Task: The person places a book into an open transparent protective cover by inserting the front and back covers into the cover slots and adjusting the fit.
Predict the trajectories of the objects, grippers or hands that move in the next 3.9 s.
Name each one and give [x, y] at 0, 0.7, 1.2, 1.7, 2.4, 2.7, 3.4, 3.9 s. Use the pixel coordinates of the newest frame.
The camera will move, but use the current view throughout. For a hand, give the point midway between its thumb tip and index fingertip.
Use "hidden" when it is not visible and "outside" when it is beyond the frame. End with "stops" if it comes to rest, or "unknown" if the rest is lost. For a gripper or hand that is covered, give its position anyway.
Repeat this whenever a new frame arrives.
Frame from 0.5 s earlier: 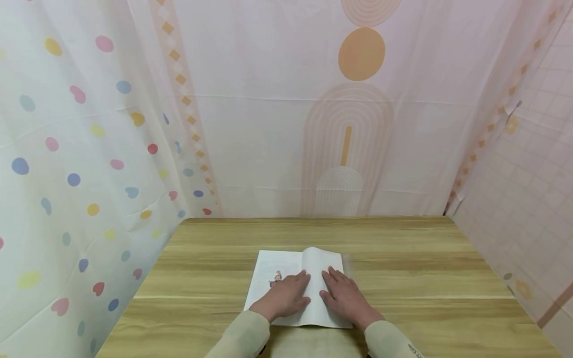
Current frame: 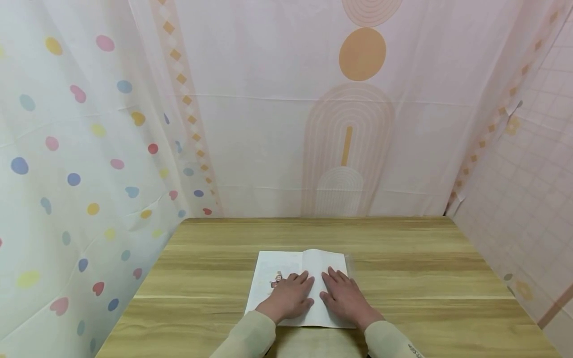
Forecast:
right hand: [309, 281] [308, 287] [309, 285] [317, 275] [340, 267] [343, 265] [337, 264] unknown

